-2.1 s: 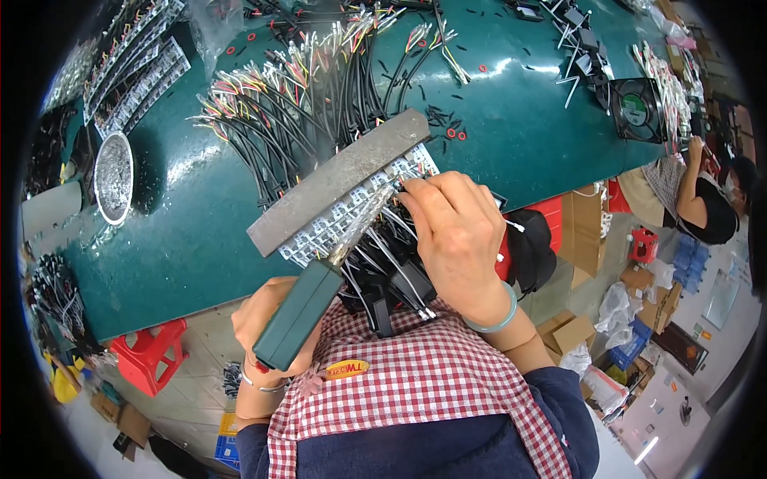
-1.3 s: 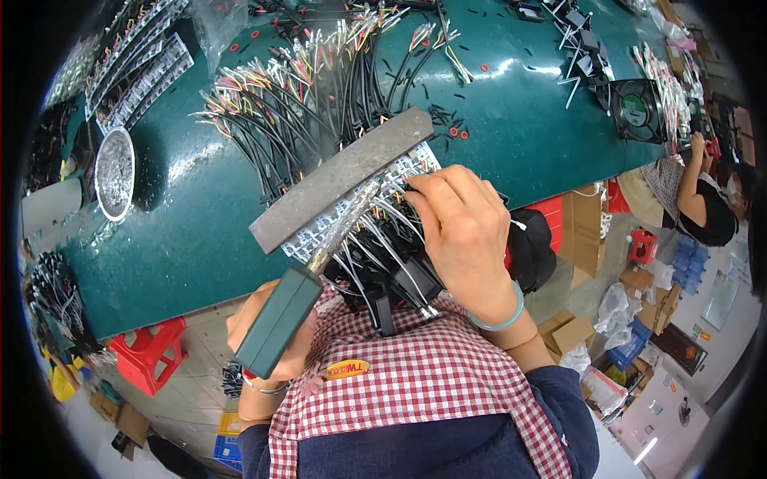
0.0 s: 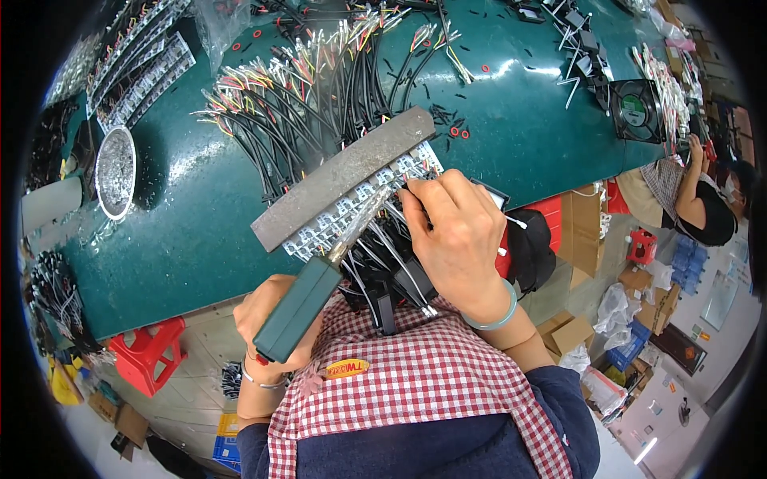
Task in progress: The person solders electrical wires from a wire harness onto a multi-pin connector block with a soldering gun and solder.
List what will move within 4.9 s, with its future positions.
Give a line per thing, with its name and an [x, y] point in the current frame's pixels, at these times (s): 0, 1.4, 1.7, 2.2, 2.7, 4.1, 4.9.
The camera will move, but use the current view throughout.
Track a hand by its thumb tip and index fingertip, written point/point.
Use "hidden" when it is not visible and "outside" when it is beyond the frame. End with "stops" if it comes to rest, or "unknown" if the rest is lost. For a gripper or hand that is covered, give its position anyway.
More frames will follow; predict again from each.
green soldering gun: [308, 293] [165, 281] [181, 272] [195, 221] [235, 218] [277, 222] [276, 279]
black cable with colored wire ends: hidden outside [422, 2] [316, 209] [343, 256] [375, 267] [411, 215]
left hand: [314, 308]/[306, 290] [201, 282]/[170, 267] [216, 276]/[186, 260] [270, 249]/[223, 200] [314, 264]/[267, 205] [351, 266]/[320, 219] [314, 306]/[295, 271]
right hand: [413, 195]/[416, 189] [425, 3]/outside outside [335, 233]/[317, 193] [361, 263]/[345, 240] [373, 275]/[376, 253] [403, 210]/[407, 193]

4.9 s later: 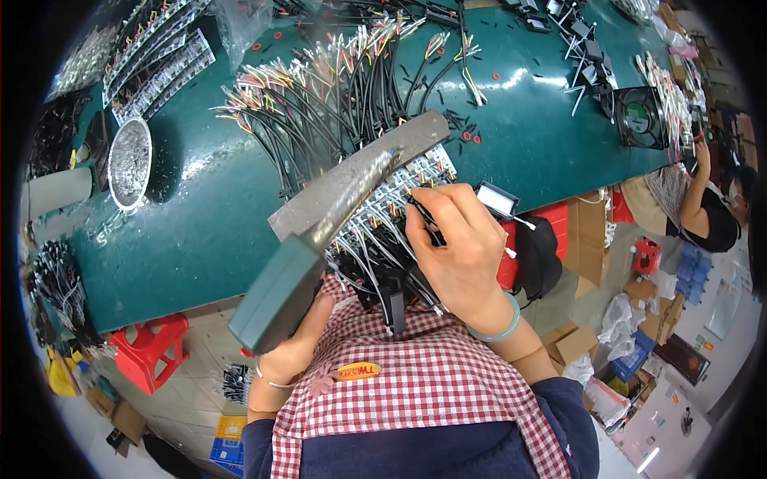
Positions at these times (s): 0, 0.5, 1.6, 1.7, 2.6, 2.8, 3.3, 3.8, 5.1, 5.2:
green soldering gun: [289, 275] [307, 297] [300, 303] [300, 304] [301, 303] [307, 299] [299, 313] [292, 312] [193, 344] [141, 392]
black cable with colored wire ends: [424, 216] [416, 208] [411, 204] [411, 204] [411, 204] [411, 203] [410, 204] [423, 208] [418, 211] [417, 211]
left hand: [326, 303]/[308, 267] [325, 311]/[313, 292] [319, 314]/[311, 296] [316, 315]/[308, 298] [316, 312]/[309, 295] [320, 312]/[313, 294] [318, 318]/[312, 302] [312, 319]/[301, 298] [209, 325]/[194, 310] [164, 344]/[141, 330]

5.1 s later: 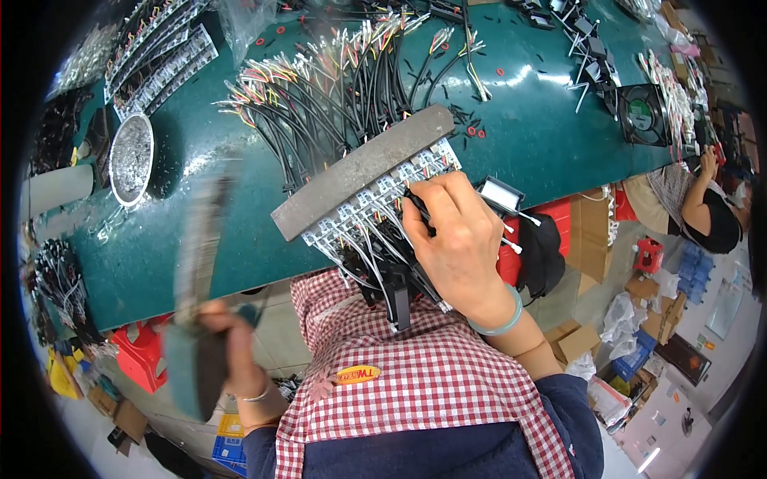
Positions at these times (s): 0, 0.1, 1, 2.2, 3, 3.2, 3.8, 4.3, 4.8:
green soldering gun: [194, 345] [142, 394] [174, 268] [267, 209] [281, 234] [284, 238] [309, 220] [291, 233] [285, 233]
black cable with colored wire ends: hidden hidden [429, 8] [415, 283] [383, 274] [383, 271] [386, 284] [380, 275] [400, 230]
left hand: [210, 326]/[195, 311] [166, 345]/[141, 332] [214, 270]/[181, 251] [339, 258]/[293, 197] [358, 272]/[326, 220] [361, 271]/[324, 222] [354, 284]/[340, 228] [358, 269]/[334, 226] [350, 262]/[311, 220]
right hand: [411, 203]/[419, 191] [413, 205]/[419, 193] [437, 15]/[434, 2] [432, 287]/[413, 270] [376, 284]/[369, 259] [379, 278]/[372, 255] [386, 289]/[384, 273] [379, 279]/[384, 268] [406, 239]/[411, 227]

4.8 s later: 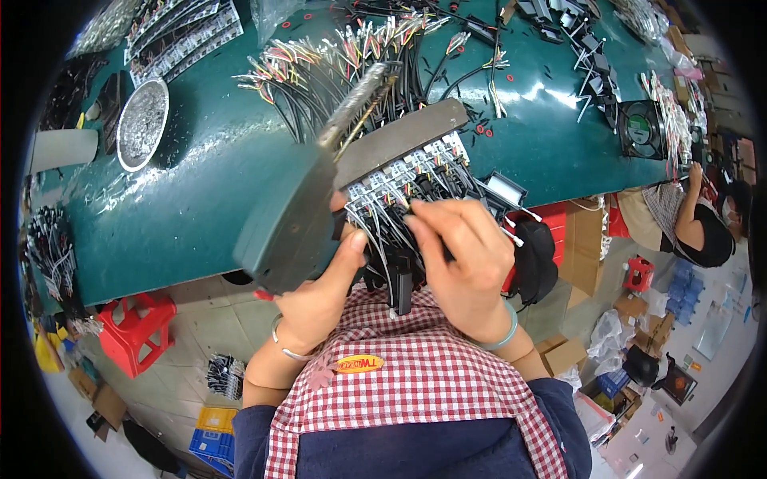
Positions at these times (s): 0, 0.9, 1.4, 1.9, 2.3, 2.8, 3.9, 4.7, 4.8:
green soldering gun: [297, 204] [298, 289] [306, 288] [284, 299] [293, 293] [305, 290] [288, 295] [294, 293] [296, 293]
black cable with colored wire ends: [412, 212] [404, 191] [404, 191] [403, 191] [405, 190] [401, 190] [405, 190] [397, 192] [398, 191]
left hand: [360, 240]/[325, 193] [315, 298]/[307, 280] [318, 296]/[310, 274] [305, 300]/[296, 286] [308, 298]/[302, 282] [312, 300]/[304, 278] [301, 301]/[297, 286] stops
right hand: [417, 222]/[424, 208] [412, 199]/[414, 187] [412, 200]/[417, 188] [416, 201]/[415, 189] [414, 199]/[416, 187] [411, 201]/[415, 188] [415, 201]/[413, 185] [409, 206]/[407, 188] [409, 206]/[408, 188]

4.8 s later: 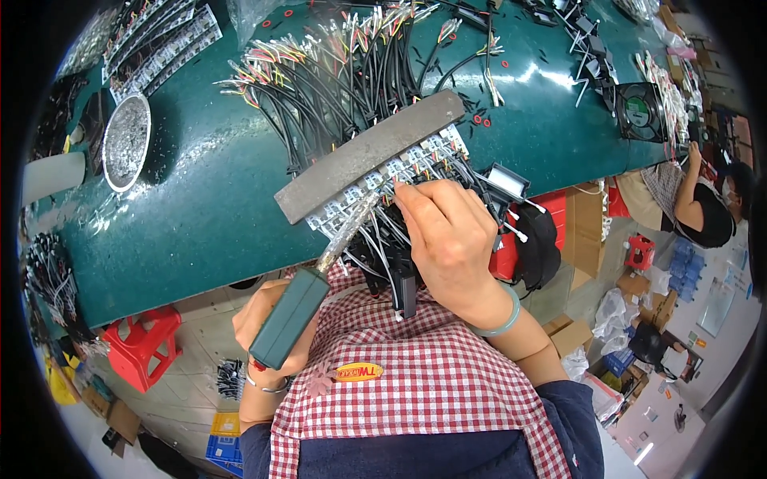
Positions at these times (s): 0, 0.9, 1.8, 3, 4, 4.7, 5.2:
green soldering gun: [298, 302] [198, 351] [290, 300] [201, 296] [284, 293] [219, 318] [109, 275]
left hand: [310, 310]/[302, 292] [230, 324]/[209, 310] [303, 306]/[294, 293] [236, 320]/[198, 277] [295, 309]/[291, 289] [247, 307]/[225, 295] [138, 269]/[118, 259]

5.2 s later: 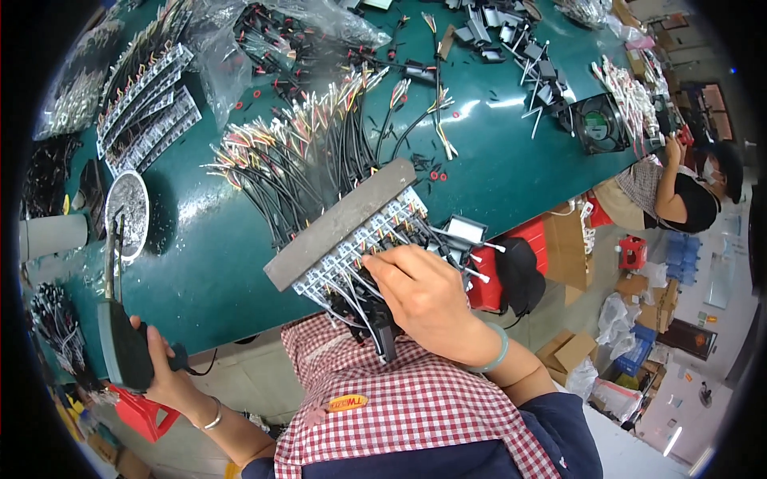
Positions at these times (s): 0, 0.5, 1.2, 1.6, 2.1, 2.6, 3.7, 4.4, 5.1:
green soldering gun: [122, 333] [161, 332] [170, 326] [248, 275] [277, 271] [282, 266] [293, 277] [282, 281] [260, 363]
black cable with colored wire ends: hidden [431, 70] [465, 98] [381, 272] [365, 320] [358, 310] [367, 315] [350, 303] [361, 266]
left hand: [149, 328]/[129, 319] [190, 331]/[167, 318] [212, 323]/[176, 303] [315, 310]/[269, 264] [329, 318]/[305, 270] [327, 311]/[316, 271] [337, 318]/[314, 277] [333, 306]/[303, 273] [291, 364]/[275, 348]
right hand: [383, 272]/[374, 256] [435, 69]/[430, 63] [467, 111]/[471, 92] [381, 284]/[376, 260] [363, 326]/[350, 308] [361, 319]/[348, 299] [361, 324]/[350, 310] [359, 306]/[351, 294] [368, 272]/[366, 257]

